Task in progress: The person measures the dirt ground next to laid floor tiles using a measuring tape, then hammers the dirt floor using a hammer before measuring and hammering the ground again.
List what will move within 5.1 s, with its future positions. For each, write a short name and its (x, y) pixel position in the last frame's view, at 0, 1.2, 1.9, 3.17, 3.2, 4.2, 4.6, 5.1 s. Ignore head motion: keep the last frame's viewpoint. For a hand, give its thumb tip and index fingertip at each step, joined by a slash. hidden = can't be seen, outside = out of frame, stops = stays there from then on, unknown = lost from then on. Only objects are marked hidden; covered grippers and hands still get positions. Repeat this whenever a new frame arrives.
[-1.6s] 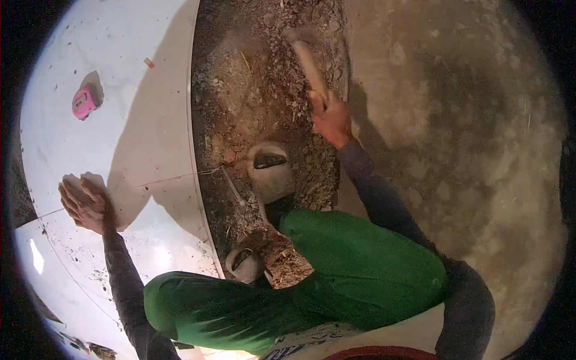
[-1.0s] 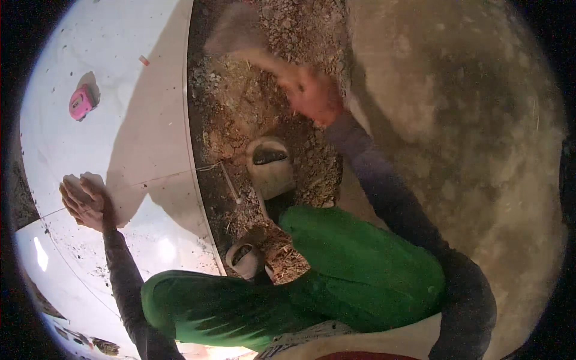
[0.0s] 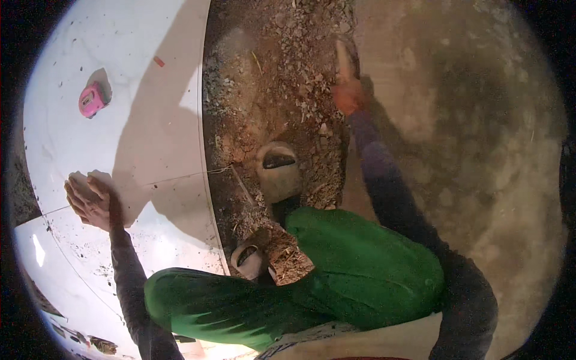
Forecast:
wooden-handled hammer: (344, 61) (351, 98) (297, 118) (348, 125) (340, 123) (290, 147) (311, 150) (311, 150)
pink tape measure: (91, 101) (91, 101) (91, 101) (91, 101) (91, 101) (84, 107) (176, 111) (258, 160)
left hand: (91, 177)/(68, 177) (91, 176)/(69, 175) (88, 179)/(68, 179) (93, 174)/(69, 173) (93, 173)/(69, 172) (96, 115)/(67, 100) (180, 101)/(178, 101) (279, 164)/(254, 151)
right hand: (317, 83)/(326, 87) (333, 117)/(337, 125) (316, 151)/(322, 150) (319, 143)/(325, 148) (321, 141)/(326, 150) (305, 156)/(312, 147) (317, 131)/(308, 119) (273, 148)/(253, 147)

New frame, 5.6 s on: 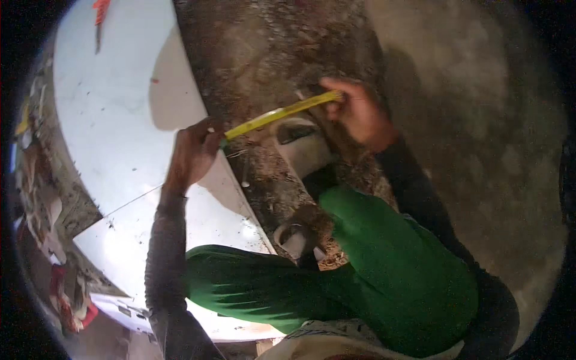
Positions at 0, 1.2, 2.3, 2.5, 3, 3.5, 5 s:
pink tape measure: (212, 141) (164, 136) (159, 142) (165, 137) (165, 141) stops
left hand: (220, 132)/(224, 131) (185, 125)/(183, 126) (161, 137)/(155, 139) (174, 128)/(165, 130) (179, 129)/(172, 133) (177, 132)/(170, 135) (170, 138)/(162, 138)
right hand: (333, 101)/(324, 86) (350, 99)/(348, 100) (297, 76)/(289, 80) (312, 80)/(304, 77) (319, 78)/(306, 74) (315, 79)/(303, 77) (299, 82)/(293, 87)

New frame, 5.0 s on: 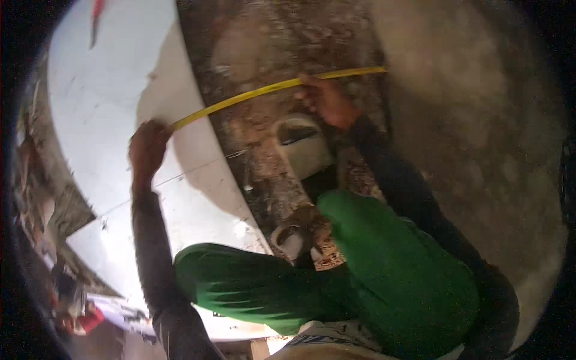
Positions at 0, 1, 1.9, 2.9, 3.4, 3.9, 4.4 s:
wooden-handled hammer: hidden hidden (357, 128) (400, 119) (355, 104) (305, 120) (380, 99)
pink tape measure: (163, 131) hidden (135, 203) stops
right hand: (306, 76)/(299, 81) (361, 176)/(365, 174) (367, 140)/(374, 134) (362, 146)/(369, 139) (350, 126)/(356, 118) (334, 120)/(338, 110) (355, 120)/(363, 115)

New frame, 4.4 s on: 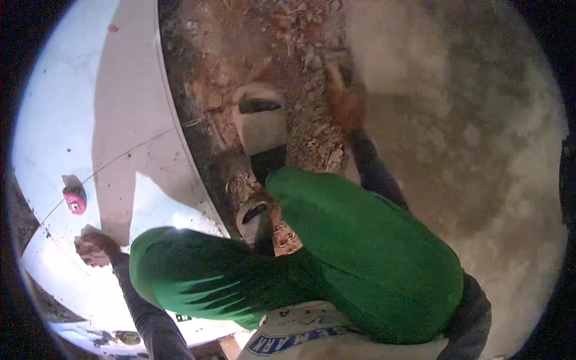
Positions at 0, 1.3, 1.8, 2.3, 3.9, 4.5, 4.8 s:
wooden-handled hammer: (336, 76) (294, 18) (332, 36) (283, 34) outside outside outside
left hand: (82, 231)/(79, 247) (83, 238)/(78, 251) (88, 237)/(80, 248) (90, 248)/(82, 256) (97, 236)/(85, 244) (93, 244)/(84, 252) (96, 250)/(87, 260)
right hand: (311, 95)/(317, 92) (298, 46)/(307, 46) (322, 53)/(329, 63) (303, 51)/(313, 55) (333, 6)/(338, 5) outside outside

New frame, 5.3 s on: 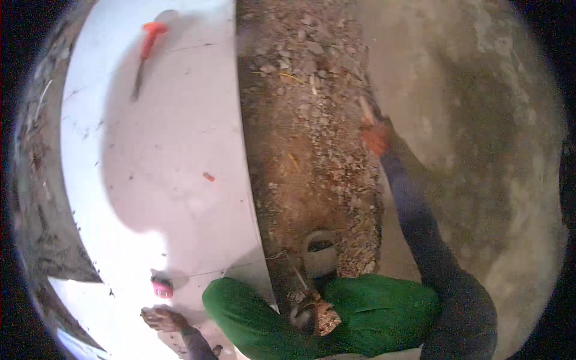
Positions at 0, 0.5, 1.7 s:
wooden-handled hammer: (366, 108) (236, 190) (190, 226)
left hand: (153, 304)/(143, 309) (151, 312)/(139, 314) outside
right hand: (364, 120)/(367, 122) (261, 193)/(265, 174) (405, 249)/(403, 246)

